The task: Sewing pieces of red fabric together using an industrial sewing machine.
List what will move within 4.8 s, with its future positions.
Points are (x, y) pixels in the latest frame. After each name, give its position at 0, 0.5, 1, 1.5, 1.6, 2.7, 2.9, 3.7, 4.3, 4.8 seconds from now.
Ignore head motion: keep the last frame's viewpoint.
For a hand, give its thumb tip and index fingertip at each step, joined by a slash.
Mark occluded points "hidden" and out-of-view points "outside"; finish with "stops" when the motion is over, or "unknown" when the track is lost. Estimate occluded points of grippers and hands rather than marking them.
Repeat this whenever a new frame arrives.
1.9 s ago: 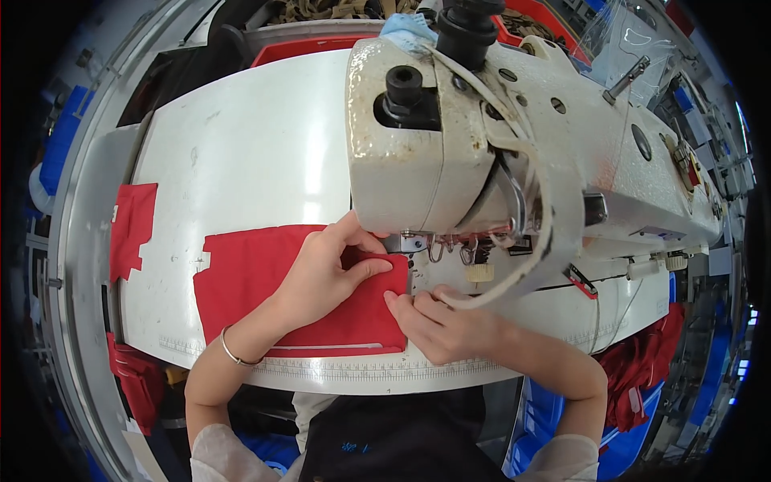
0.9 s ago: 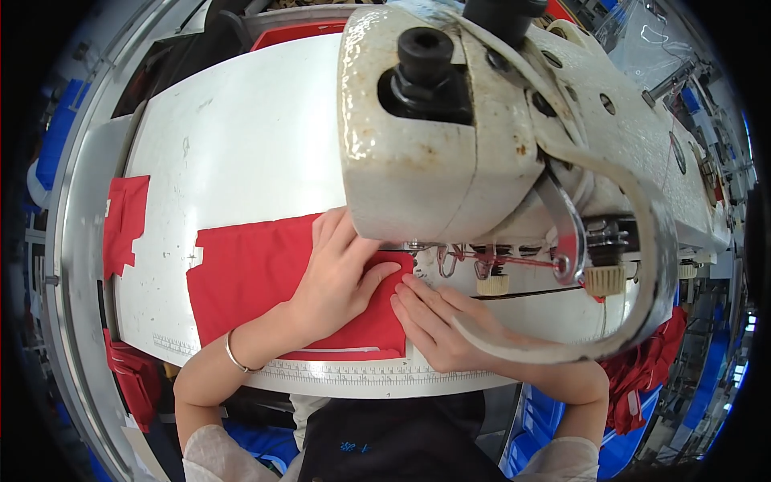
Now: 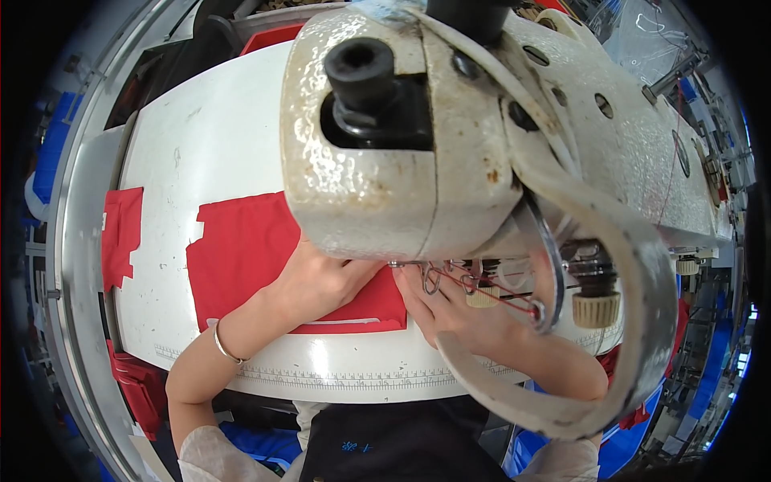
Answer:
red fabric piece with white stripe: (275, 258) (270, 251) (287, 254) (289, 262) (291, 261) (287, 266) (288, 266) (268, 268) (255, 233) (244, 242)
left hand: (371, 267)/(381, 252) (365, 262)/(376, 247) (378, 327)/(374, 314) (366, 321)/(376, 309) (365, 323)/(376, 310) (367, 336)/(365, 332) (369, 339)/(363, 339) (380, 308)/(387, 285) (368, 261)/(380, 248) (348, 292)/(384, 274)
right hand: (423, 302)/(396, 287) (411, 306)/(398, 287) (402, 311)/(400, 304) (404, 312)/(399, 292) (407, 313)/(400, 293) (425, 316)/(409, 305) (422, 316)/(409, 307) (423, 334)/(406, 319) (432, 282)/(411, 270) (428, 298)/(414, 285)

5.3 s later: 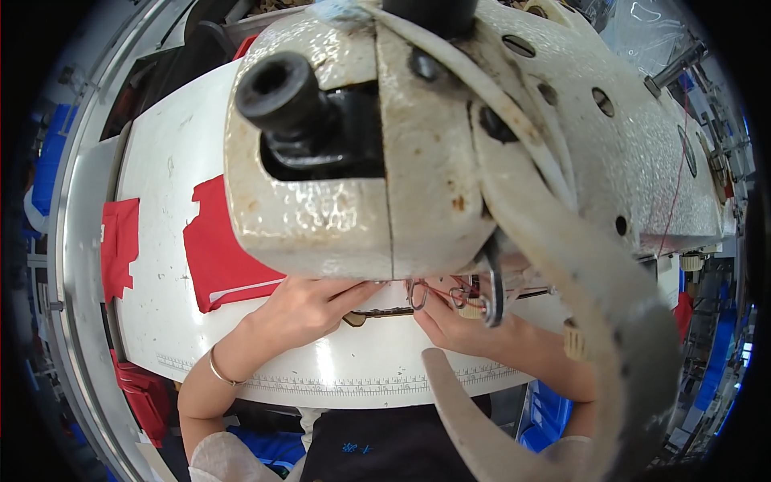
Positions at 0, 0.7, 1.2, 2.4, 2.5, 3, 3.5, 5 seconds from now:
red fabric piece with white stripe: (227, 255) (226, 244) (230, 237) (262, 225) (268, 273) (273, 299) (280, 302) outside
left hand: (336, 305)/(374, 282) (337, 285)/(362, 268) (337, 264)/(351, 254) (290, 298)/(293, 274) (282, 346)/(289, 324) (284, 370)/(293, 357) (297, 371)/(293, 358) outside/(313, 475)
right hand: (424, 296)/(418, 299) (426, 281)/(426, 270) (430, 277)/(434, 274) (409, 341)/(384, 328) (395, 387)/(372, 375) (334, 369)/(326, 352) (284, 410)/(257, 388) outside

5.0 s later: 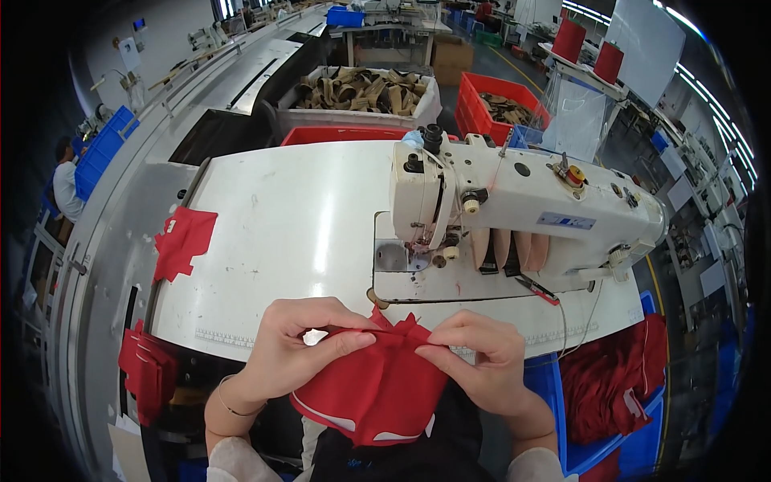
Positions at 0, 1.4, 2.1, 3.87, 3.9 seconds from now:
red fabric piece with white stripe: (371, 383) (360, 306) (347, 286) (335, 216) (334, 211)
left hand: (366, 342)/(369, 329) (394, 274)/(401, 256) (404, 252)/(410, 236) (371, 280)/(385, 259) (363, 281)/(378, 258)
right hand: (421, 355)/(424, 341) (422, 330)/(411, 309) (421, 317)/(404, 297) (432, 302)/(437, 302) (432, 302)/(436, 300)

